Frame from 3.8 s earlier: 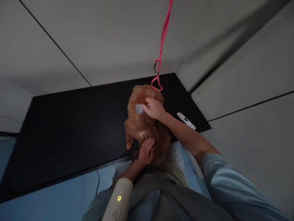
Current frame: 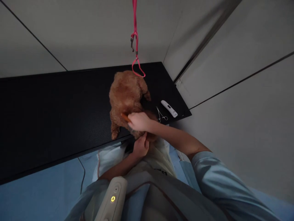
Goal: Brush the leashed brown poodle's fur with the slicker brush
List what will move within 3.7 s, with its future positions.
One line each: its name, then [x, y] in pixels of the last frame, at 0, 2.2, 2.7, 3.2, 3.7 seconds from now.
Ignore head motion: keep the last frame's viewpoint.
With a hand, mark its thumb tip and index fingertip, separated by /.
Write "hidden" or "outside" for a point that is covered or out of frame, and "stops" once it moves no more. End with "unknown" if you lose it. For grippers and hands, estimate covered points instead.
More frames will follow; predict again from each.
slicker brush with orange handle: [131, 124] [152, 138] [158, 127] [157, 127] [150, 136]
left hand: [147, 139]/[148, 133] [138, 128]/[140, 132] [132, 120]/[135, 120] [138, 126]/[137, 122] [142, 128]/[138, 122]
right hand: [129, 120]/[131, 118] [161, 142]/[160, 140] [158, 131]/[159, 129] [158, 132]/[159, 130] [158, 139]/[159, 137]

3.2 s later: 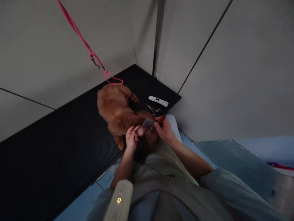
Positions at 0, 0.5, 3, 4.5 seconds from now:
slicker brush with orange handle: [151, 122] [148, 134] [137, 127] [117, 127]
left hand: [135, 130]/[134, 127] [140, 130]/[135, 126] [133, 137]/[128, 137] unknown
right hand: [153, 126]/[153, 124] [156, 133]/[157, 131] [138, 114]/[138, 114] [115, 125]/[116, 123]

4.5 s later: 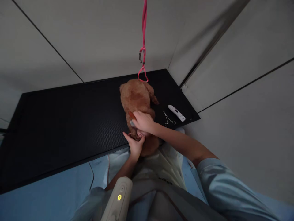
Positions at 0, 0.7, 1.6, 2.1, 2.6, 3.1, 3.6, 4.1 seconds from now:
slicker brush with orange handle: [134, 122] [145, 131] [153, 139] [171, 132] [169, 137] [160, 135] [152, 137] [157, 138]
right hand: [133, 120]/[134, 118] [146, 120]/[147, 118] [159, 131]/[160, 128] [171, 139]/[172, 138] [169, 143]/[171, 142] [165, 137]/[165, 133] [156, 134]/[157, 132] [163, 135]/[163, 132]

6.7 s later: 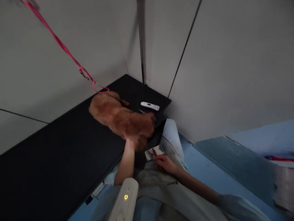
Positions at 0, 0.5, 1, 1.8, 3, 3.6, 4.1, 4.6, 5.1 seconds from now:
slicker brush with orange handle: [154, 153] [130, 108] [105, 86] [96, 128] [95, 146] [94, 127] [102, 144] [109, 117] [130, 111]
brown poodle: hidden [104, 118] [106, 120] [100, 113] [101, 115] [102, 113] [101, 115] [99, 115] [103, 119]
right hand: [156, 161]/[152, 160] [119, 120]/[118, 117] [104, 96]/[103, 97] [100, 140]/[95, 139] [94, 143]/[95, 143] [96, 140]/[96, 140] [102, 145]/[105, 145] [111, 132]/[113, 131] [123, 117]/[121, 118]

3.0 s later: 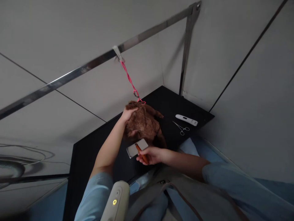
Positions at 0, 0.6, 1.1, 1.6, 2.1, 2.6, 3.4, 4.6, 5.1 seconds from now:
slicker brush with orange handle: [138, 149] [139, 134] [143, 149] [149, 127] [167, 124] [136, 136] [133, 133] [144, 154] [151, 144]
brown poodle: [144, 125] [145, 123] [144, 125] [143, 125] [144, 127] [133, 130] [134, 125] stops
left hand: [139, 107]/[139, 105] [141, 111]/[140, 109] [139, 119]/[136, 115] [145, 122]/[138, 117] [150, 124]/[146, 118] [125, 131]/[116, 128] [121, 125]/[117, 121] [120, 118]/[114, 115] [123, 138]/[124, 138]
right hand: [138, 147]/[138, 147] [139, 145]/[139, 145] [143, 150]/[145, 151] [149, 140]/[151, 140] [160, 128]/[158, 129] [139, 142]/[139, 141] [136, 139]/[136, 141] [143, 154]/[144, 156] [153, 150]/[154, 152]

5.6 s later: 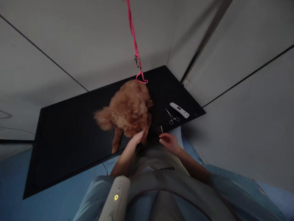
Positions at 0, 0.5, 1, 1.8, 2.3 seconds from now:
slicker brush with orange handle: [160, 132] [135, 148] [133, 147] [140, 128] [142, 129]
brown poodle: [129, 110] [124, 114] [115, 111] [120, 106] [120, 110]
left hand: [147, 125]/[147, 130] [129, 150]/[126, 160] [119, 152]/[119, 162] [134, 156]/[138, 153] [142, 158]/[140, 157]
right hand: [160, 140]/[160, 138] [143, 138]/[142, 136] [139, 132]/[138, 127] [136, 130]/[136, 127] [135, 136]/[137, 134]

